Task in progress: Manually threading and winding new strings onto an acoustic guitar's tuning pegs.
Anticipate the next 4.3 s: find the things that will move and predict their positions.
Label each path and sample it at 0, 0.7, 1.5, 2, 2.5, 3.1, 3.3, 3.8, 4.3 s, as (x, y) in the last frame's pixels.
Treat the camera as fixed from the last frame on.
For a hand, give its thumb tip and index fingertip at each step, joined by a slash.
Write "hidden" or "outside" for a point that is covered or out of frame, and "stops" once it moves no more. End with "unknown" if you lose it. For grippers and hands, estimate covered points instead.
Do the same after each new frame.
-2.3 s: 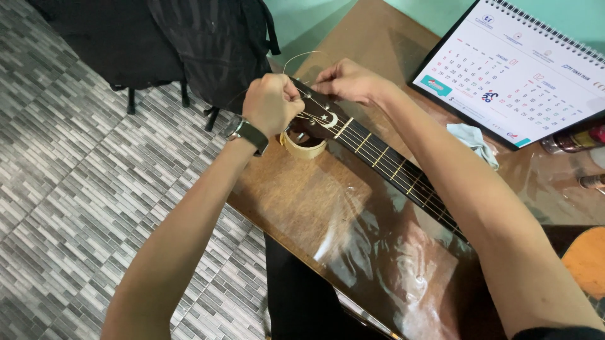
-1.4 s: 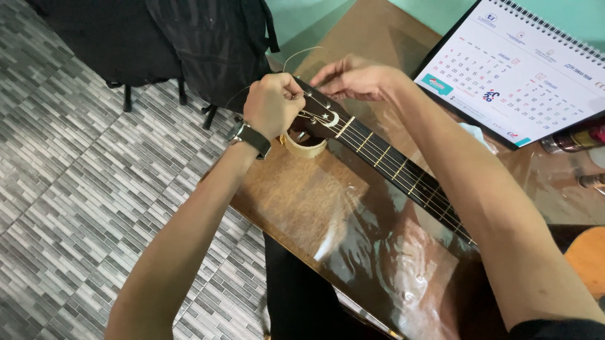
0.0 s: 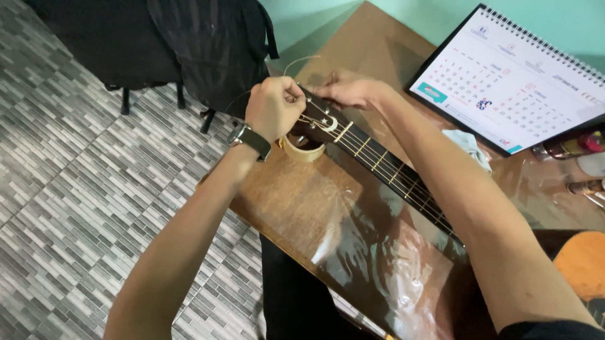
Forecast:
thin metal guitar string: (287, 69) (304, 106) (310, 99) stops
left hand: (301, 100)/(305, 98) (314, 71)/(310, 70) (303, 100)/(311, 94) (299, 99)/(308, 94) (297, 100)/(303, 96) (301, 99)/(303, 95) (298, 101)/(301, 99) (296, 99)/(301, 98) (293, 102)/(303, 98)
right hand: (313, 96)/(317, 103) (319, 97)/(309, 92) (318, 101)/(319, 104) (321, 97)/(315, 86) (315, 95)/(321, 101) (312, 92)/(311, 90) (312, 92)/(317, 96) (319, 99)/(317, 93) (315, 96)/(319, 100)

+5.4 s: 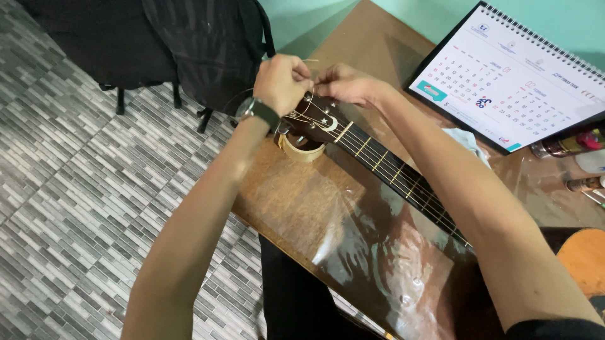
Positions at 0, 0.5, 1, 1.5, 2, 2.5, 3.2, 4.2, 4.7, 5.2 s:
left hand: (311, 86)/(312, 79) (310, 85)/(294, 74) (287, 92)/(294, 86) (290, 90)/(291, 84) (287, 90)/(288, 96) (294, 95)/(298, 97) (296, 89)/(300, 94) (292, 98)/(294, 93) (294, 98)/(299, 96) (296, 97)/(300, 97)
right hand: (315, 96)/(316, 97) (301, 78)/(297, 77) (303, 83)/(300, 84) (303, 92)/(304, 93) (326, 92)/(317, 96) (311, 97)/(317, 97) (323, 92)/(321, 93) (305, 99)/(313, 101) (314, 99)/(319, 99) (310, 101)/(309, 96)

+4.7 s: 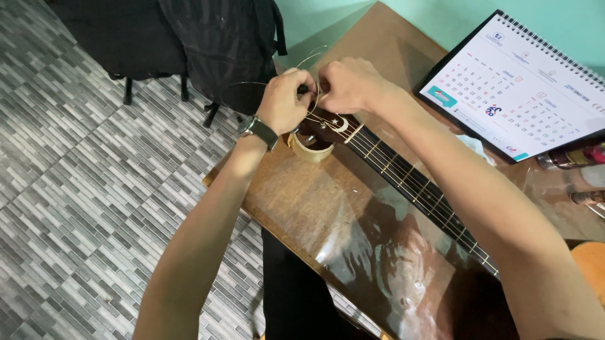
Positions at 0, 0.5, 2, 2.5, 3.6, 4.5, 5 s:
left hand: (307, 95)/(312, 93) (309, 94)/(313, 94) (320, 91)/(320, 97) (316, 92)/(320, 91) (308, 96)/(321, 90) (310, 94)/(307, 86) (314, 82)/(304, 76)

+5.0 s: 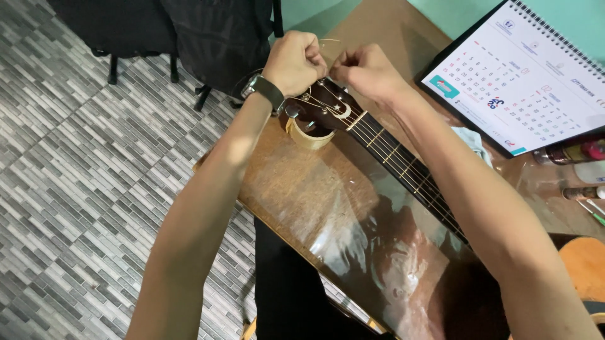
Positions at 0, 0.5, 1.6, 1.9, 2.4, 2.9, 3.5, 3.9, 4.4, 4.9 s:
thin metal guitar string: (326, 76) (321, 77) (313, 43) (322, 44) (319, 40) (325, 62) (384, 70) (354, 73) (321, 76) (323, 71)
left hand: (315, 68)/(305, 61) (316, 67)/(315, 60) (311, 77)/(314, 81) (313, 75)/(319, 71) (314, 75)/(319, 75) (318, 59)/(319, 58) (363, 33)/(372, 39) (348, 33)/(357, 38) (292, 51)/(308, 62) (294, 59)/(298, 54)
right hand: (336, 77)/(333, 78) (327, 79)/(323, 75) (335, 57)/(345, 61) (358, 64)/(361, 70) outside/(358, 10) (334, 62)/(335, 64) (436, 89)/(425, 86) (455, 131)/(455, 133) (346, 85)/(341, 88) (304, 62)/(304, 68)

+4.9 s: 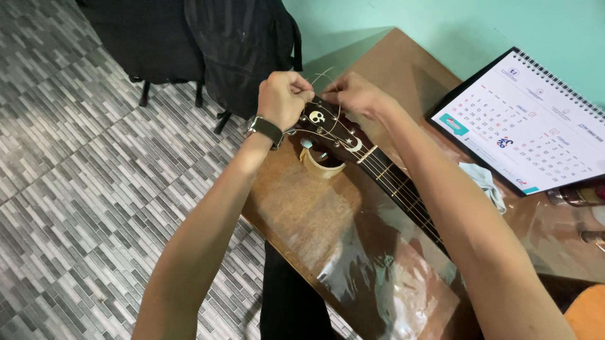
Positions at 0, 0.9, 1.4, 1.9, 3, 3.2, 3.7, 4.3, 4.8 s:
thin metal guitar string: (337, 106) (334, 109) (335, 108) (330, 107) (320, 96) (322, 99) (316, 103) (328, 100) (328, 108)
left hand: (311, 95)/(314, 91) (303, 96)/(304, 94) (305, 102)/(305, 100) (309, 105)/(305, 103) (307, 105)/(304, 106) (307, 105)/(304, 108) (288, 109)/(290, 108) (317, 115)/(317, 114) (252, 73)/(266, 122)
right hand: (319, 97)/(319, 102) (332, 111)/(322, 102) (325, 103)/(325, 102) (316, 103)/(319, 106) (328, 100)/(319, 100) (323, 100)/(323, 105) (323, 100)/(322, 104) (327, 105)/(323, 105) (326, 107)/(312, 99)

